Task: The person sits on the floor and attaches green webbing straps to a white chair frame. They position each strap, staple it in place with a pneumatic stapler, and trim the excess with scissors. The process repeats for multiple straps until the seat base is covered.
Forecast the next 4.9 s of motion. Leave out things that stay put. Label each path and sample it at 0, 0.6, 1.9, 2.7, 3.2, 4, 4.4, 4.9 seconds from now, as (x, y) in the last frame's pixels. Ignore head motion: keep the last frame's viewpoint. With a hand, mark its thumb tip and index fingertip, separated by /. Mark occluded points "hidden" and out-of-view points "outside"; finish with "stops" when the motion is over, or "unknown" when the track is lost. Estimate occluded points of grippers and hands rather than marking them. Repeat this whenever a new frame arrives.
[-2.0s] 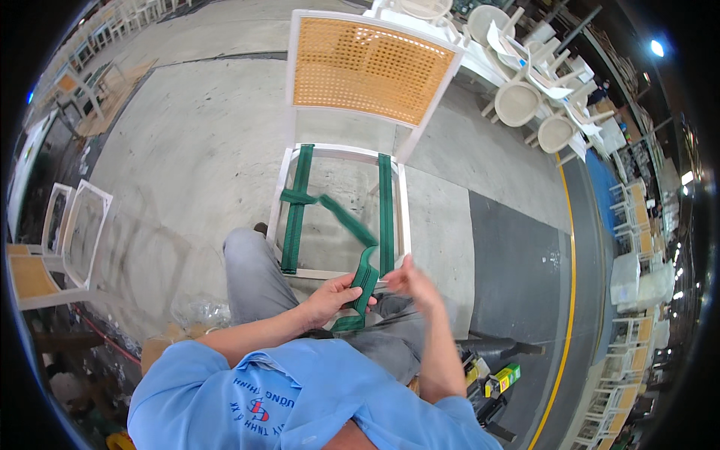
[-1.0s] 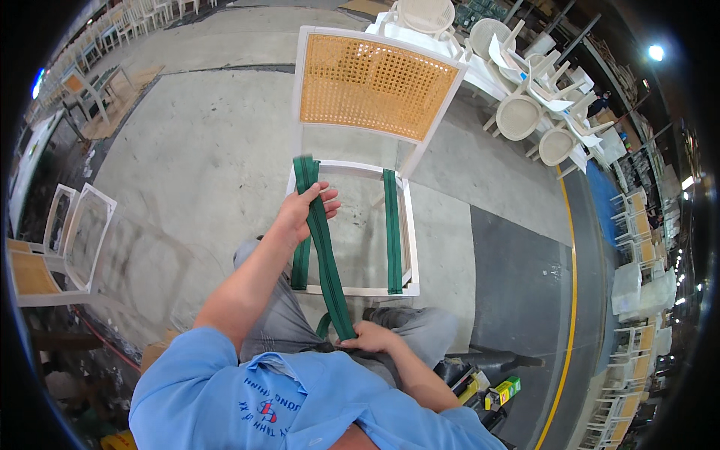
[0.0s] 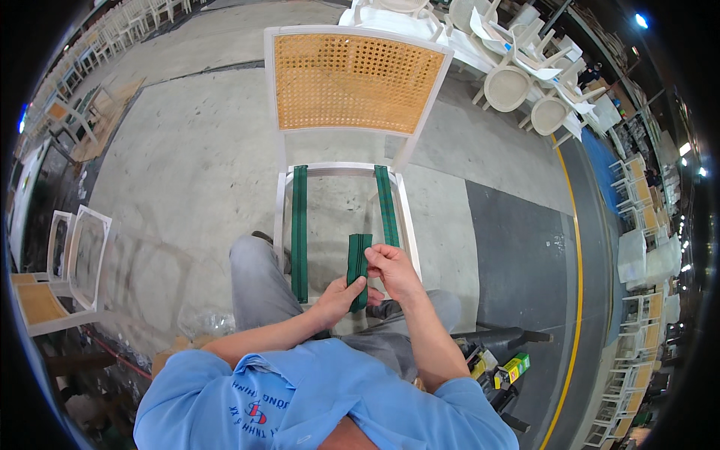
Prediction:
green webbing strap: (358, 270) (348, 264) (340, 232) (344, 234) stops
yellow pneumatic stapler: (479, 367) (479, 367) hidden (483, 362) (483, 361) (349, 158) (343, 160) (338, 159)
left hand: (364, 276)/(376, 277) (345, 246)/(347, 248) (334, 187)/(334, 171) (340, 186)/(338, 166) unknown
right hand: (370, 249)/(362, 257) (359, 247)/(361, 241) (341, 166)/(343, 168) (486, 367)/(491, 370) (475, 373)/(485, 368) (352, 160)/(354, 165) (345, 161)/(349, 167) (342, 159)/(344, 166)

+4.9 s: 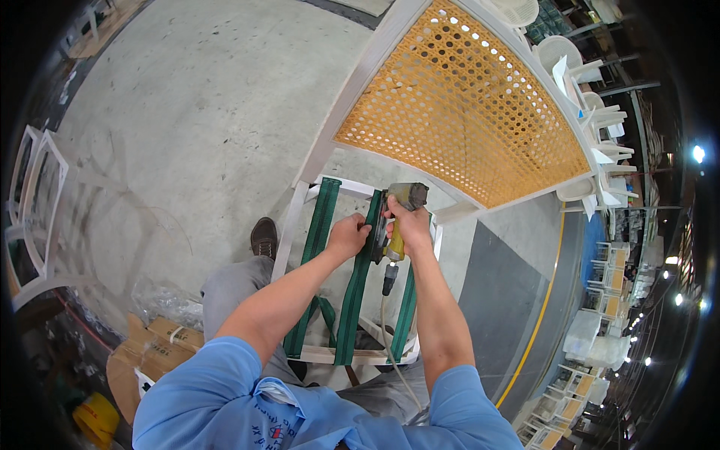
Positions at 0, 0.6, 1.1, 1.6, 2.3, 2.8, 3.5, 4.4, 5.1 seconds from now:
green webbing strap: (357, 281) (359, 282) (357, 281) (369, 270) (362, 261) (356, 258) (356, 249) (365, 243) (349, 238)
yellow pneumatic stapler: (399, 218) (395, 219) (402, 219) (493, 378) (431, 424) stops
left hand: (371, 227)/(364, 220) (370, 228)/(363, 228) (370, 226)/(366, 225) (371, 289)/(376, 296) (346, 329)/(351, 337) (349, 315)/(352, 317) (350, 344)/(335, 334) (355, 327)/(331, 312) (350, 330)/(333, 316)
right hand: (391, 196)/(389, 204) (385, 199)/(384, 206) (390, 198)/(391, 205) (500, 360)/(494, 357) (445, 416)/(435, 416) (446, 396)/(445, 389) (328, 326)/(333, 327) (351, 307)/(337, 313) (342, 290)/(336, 291)

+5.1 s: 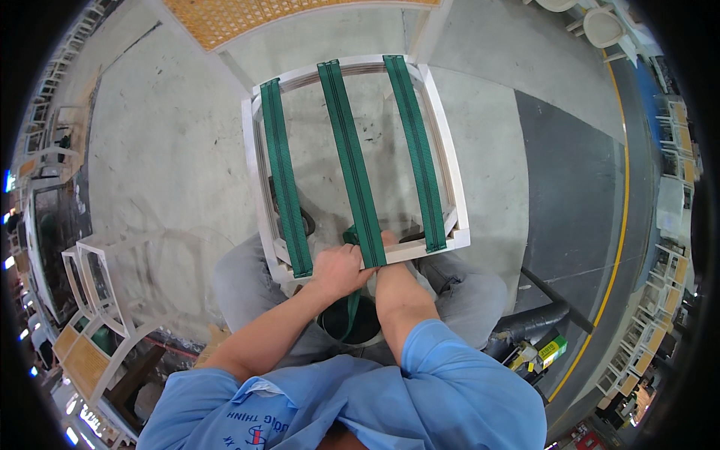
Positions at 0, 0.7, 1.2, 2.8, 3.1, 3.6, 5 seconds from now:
green webbing strap: (352, 163) (336, 173) (335, 168) (366, 158) (371, 149) (383, 149) (371, 161)
yellow pneumatic stapler: (522, 357) (522, 357) (522, 357) (516, 358) (536, 342) (433, 277) (476, 296)
left hand: (378, 266)/(357, 256) (360, 258)/(364, 251) (374, 256)/(372, 253) (389, 234)/(391, 240) (391, 229)/(394, 234) (395, 230)/(398, 228) (385, 262)/(387, 251)
right hand: (379, 219)/(371, 223) (374, 215)/(366, 217) (347, 156)/(335, 157) (511, 364)/(522, 358) (529, 341)/(537, 331) (413, 279)/(421, 274) (461, 294)/(462, 287)

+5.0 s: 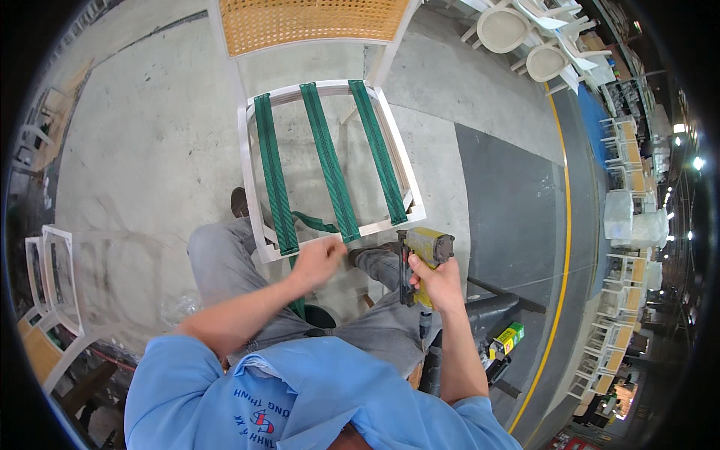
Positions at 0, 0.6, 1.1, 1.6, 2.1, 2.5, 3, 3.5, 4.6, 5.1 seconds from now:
green webbing strap: (330, 163) (331, 169) (327, 161) (327, 157) (330, 162) (323, 167) (321, 180) (319, 183) (326, 187) (326, 187)
green webbing strap: hidden hidden hidden hidden hidden hidden hidden hidden (304, 269) (310, 253)
yellow pneumatic stapler: (423, 261) (408, 264) (379, 249) (373, 248) (419, 263) (486, 345) (473, 344) stops
red and white handled scissors: (456, 391) (456, 391) (456, 391) (456, 391) (456, 391) (456, 391) (456, 391) (458, 400) (374, 277) (466, 296)
left hand: (341, 248)/(342, 240) (358, 269)/(358, 265) (338, 201)/(345, 207) (339, 202)/(346, 208) (335, 209)/(341, 216) (334, 237)/(338, 236) (316, 250)/(321, 250) (314, 258)/(318, 260) (313, 246)/(321, 247) (303, 256)/(309, 247)
right hand: (410, 257)/(410, 255) (393, 261)/(395, 261) (365, 246)/(370, 247) (359, 248)/(364, 246) (406, 260)/(409, 257) (493, 327)/(486, 328) (470, 366)/(469, 367) (460, 391)/(467, 388) (371, 277)/(365, 259) (424, 280)/(442, 264)

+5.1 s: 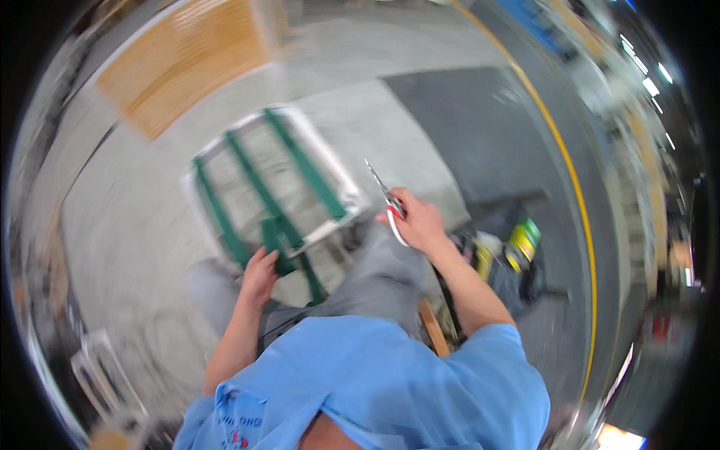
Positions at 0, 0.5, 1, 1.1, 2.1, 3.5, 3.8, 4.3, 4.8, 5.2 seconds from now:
green webbing strap: (280, 245) (314, 241) (283, 232) (275, 220) (269, 253) (262, 202) (263, 205) (277, 219) (263, 217) (258, 216)
red and white handled scissors: (389, 204) (505, 314) (496, 310) stops
left hand: (273, 250)/(278, 241) (314, 255)/(313, 251) (274, 227)/(282, 215) (260, 224)/(268, 210) (254, 244)/(256, 242) (232, 177)/(220, 165) (237, 172)/(220, 156) (235, 172)/(219, 155) (228, 168)/(218, 149) (230, 171)/(221, 147)
right hand: (379, 218)/(393, 197) (500, 312)/(512, 307) (335, 245)/(326, 219) (299, 265)/(286, 244) (267, 235)/(264, 230) (227, 148)/(229, 147) (224, 151)/(226, 149) (406, 163)/(404, 163) (497, 308)/(503, 308) (503, 299)/(510, 302)

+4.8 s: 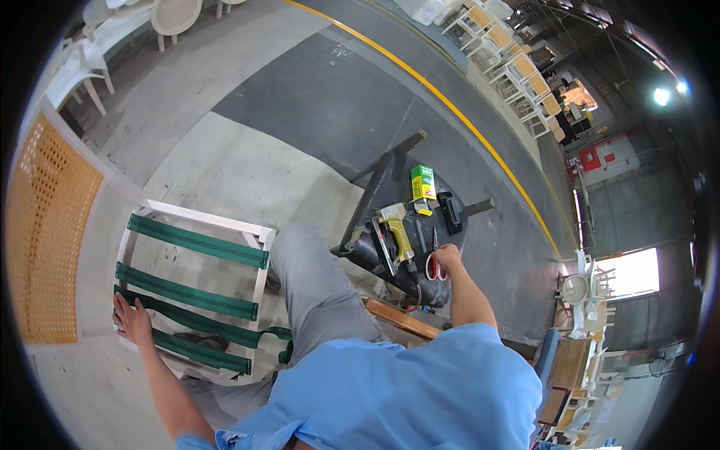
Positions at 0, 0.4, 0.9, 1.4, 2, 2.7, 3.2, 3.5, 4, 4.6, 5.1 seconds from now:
green webbing strap: (191, 319) (187, 320) (204, 313) (188, 311) (184, 315) (187, 314) (186, 315) (185, 314) (192, 309) (162, 310) (174, 314)
yellow pneumatic stapler: (395, 235) (395, 235) (407, 222) (185, 244) (115, 292) (116, 300) (116, 304) (117, 297) (209, 213) (382, 217) (406, 223)
left hand: (134, 299)/(114, 288) (137, 300)/(115, 284) (144, 301)/(119, 289) (144, 299)/(119, 291) (143, 298)/(119, 292) (140, 298)/(134, 304) (136, 303)/(136, 303) (139, 301)/(136, 303) (119, 291)/(122, 288) (219, 325)/(229, 319) (234, 326)/(243, 322)
right hand: (435, 253)/(439, 248) (435, 243)/(442, 240) (399, 229)/(403, 218) (196, 227)/(199, 213) (108, 289)/(116, 286) (110, 297)/(118, 293) (112, 300)/(119, 295) (113, 294)/(120, 290) (210, 179)/(224, 173) (381, 193)/(372, 202) (405, 195)/(396, 206)

